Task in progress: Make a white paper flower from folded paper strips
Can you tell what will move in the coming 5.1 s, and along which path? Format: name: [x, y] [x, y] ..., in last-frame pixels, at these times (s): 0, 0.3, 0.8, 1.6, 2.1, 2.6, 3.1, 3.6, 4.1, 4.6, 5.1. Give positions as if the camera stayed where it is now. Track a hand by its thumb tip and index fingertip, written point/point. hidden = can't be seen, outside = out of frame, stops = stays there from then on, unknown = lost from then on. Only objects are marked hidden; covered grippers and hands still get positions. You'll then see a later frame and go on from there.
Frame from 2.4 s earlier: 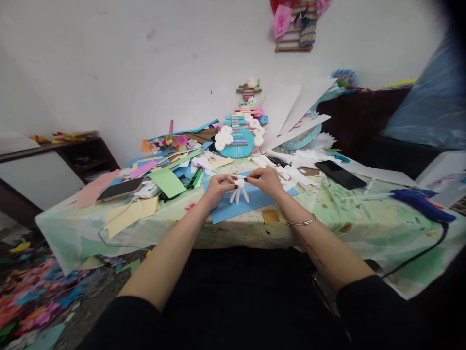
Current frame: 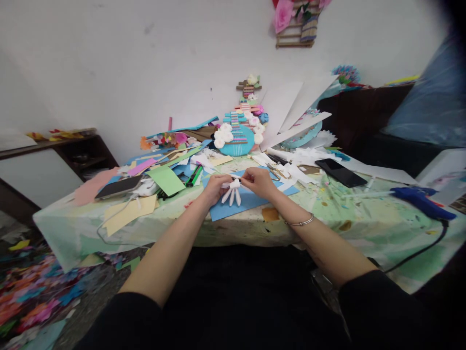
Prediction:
thin curling stick: hidden hidden hidden hidden [248, 179] [248, 180] [247, 179] [246, 180] [248, 181] [248, 179] [255, 173]
left hand: [233, 182]/[233, 182] [233, 182]/[234, 183] [234, 182]/[234, 183] [237, 178]/[236, 180] [237, 180]/[237, 179] [235, 183]/[236, 181] [233, 181]/[233, 181] [234, 183]/[236, 181] [236, 181]/[237, 180] [238, 178]/[238, 181] [231, 171]/[231, 176]

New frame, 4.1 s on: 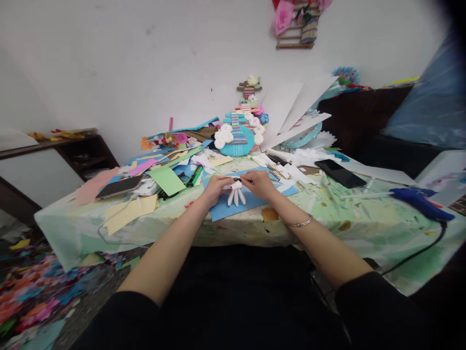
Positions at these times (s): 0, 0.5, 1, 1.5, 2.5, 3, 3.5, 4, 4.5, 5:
white paper flower: [237, 191] [236, 190] [230, 185] [231, 184] [229, 182] [229, 182] [231, 182] [231, 182] stops
thin curling stick: [248, 181] [247, 180] [255, 173] [258, 174] [269, 167] [271, 164] [273, 162] [260, 173] [265, 168] [267, 166]
left hand: [236, 181]/[237, 180] [238, 178]/[238, 181] [231, 171]/[231, 176] [230, 171]/[230, 175] [228, 170]/[228, 175] [228, 170]/[228, 175] [230, 171]/[232, 174] [231, 171]/[230, 174] [228, 170]/[228, 174] [229, 171]/[226, 178]
right hand: [241, 179]/[242, 187] [240, 179]/[243, 187] [249, 174]/[247, 175] [255, 173]/[248, 172] [260, 171]/[255, 171] [263, 169]/[257, 171] [267, 166]/[259, 164] [257, 174]/[251, 176] [259, 169]/[255, 166] [263, 166]/[256, 170]

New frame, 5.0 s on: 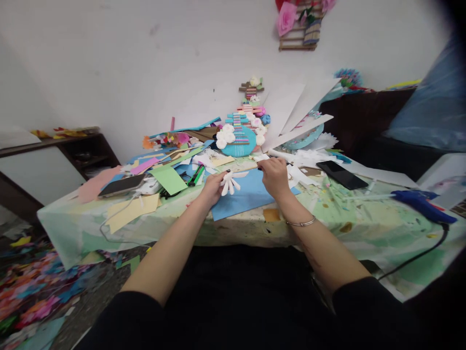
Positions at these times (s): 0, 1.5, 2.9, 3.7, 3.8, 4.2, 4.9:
white paper flower: [229, 182] [231, 182] [236, 186] [234, 184] [230, 181] [235, 185] [240, 191]
thin curling stick: [269, 166] [269, 164] [259, 176] [259, 173] [268, 169] [260, 169] [259, 176]
left hand: [231, 171]/[228, 178] [230, 173]/[228, 177] [238, 178]/[237, 177] [234, 174]/[233, 175] [229, 171]/[229, 172] [236, 175]/[235, 177] [238, 179]/[243, 175]
right hand: [266, 167]/[258, 170] [268, 168]/[260, 166] [255, 176]/[248, 176] [257, 174]/[251, 175] [263, 171]/[258, 172] [246, 179]/[249, 175] [244, 183]/[244, 179]

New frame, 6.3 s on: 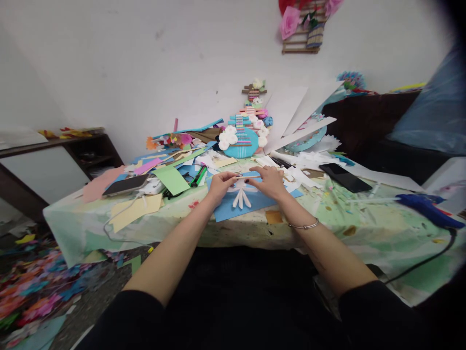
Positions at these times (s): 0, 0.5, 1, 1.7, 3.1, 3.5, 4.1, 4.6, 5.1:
right hand: [245, 179]/[251, 171] [248, 175]/[253, 175] [248, 175]/[253, 180] [245, 178]/[257, 185] stops

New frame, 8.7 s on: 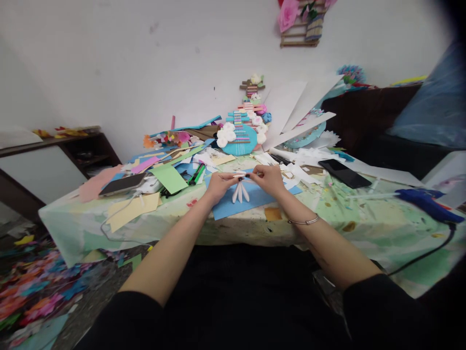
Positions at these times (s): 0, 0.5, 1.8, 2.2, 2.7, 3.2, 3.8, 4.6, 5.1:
left hand: [243, 179]/[242, 176] [243, 178]/[242, 174] [241, 178]/[242, 173] [241, 179]/[242, 174] [241, 179]/[242, 174] [241, 179]/[233, 166] [241, 175]/[240, 173] stops

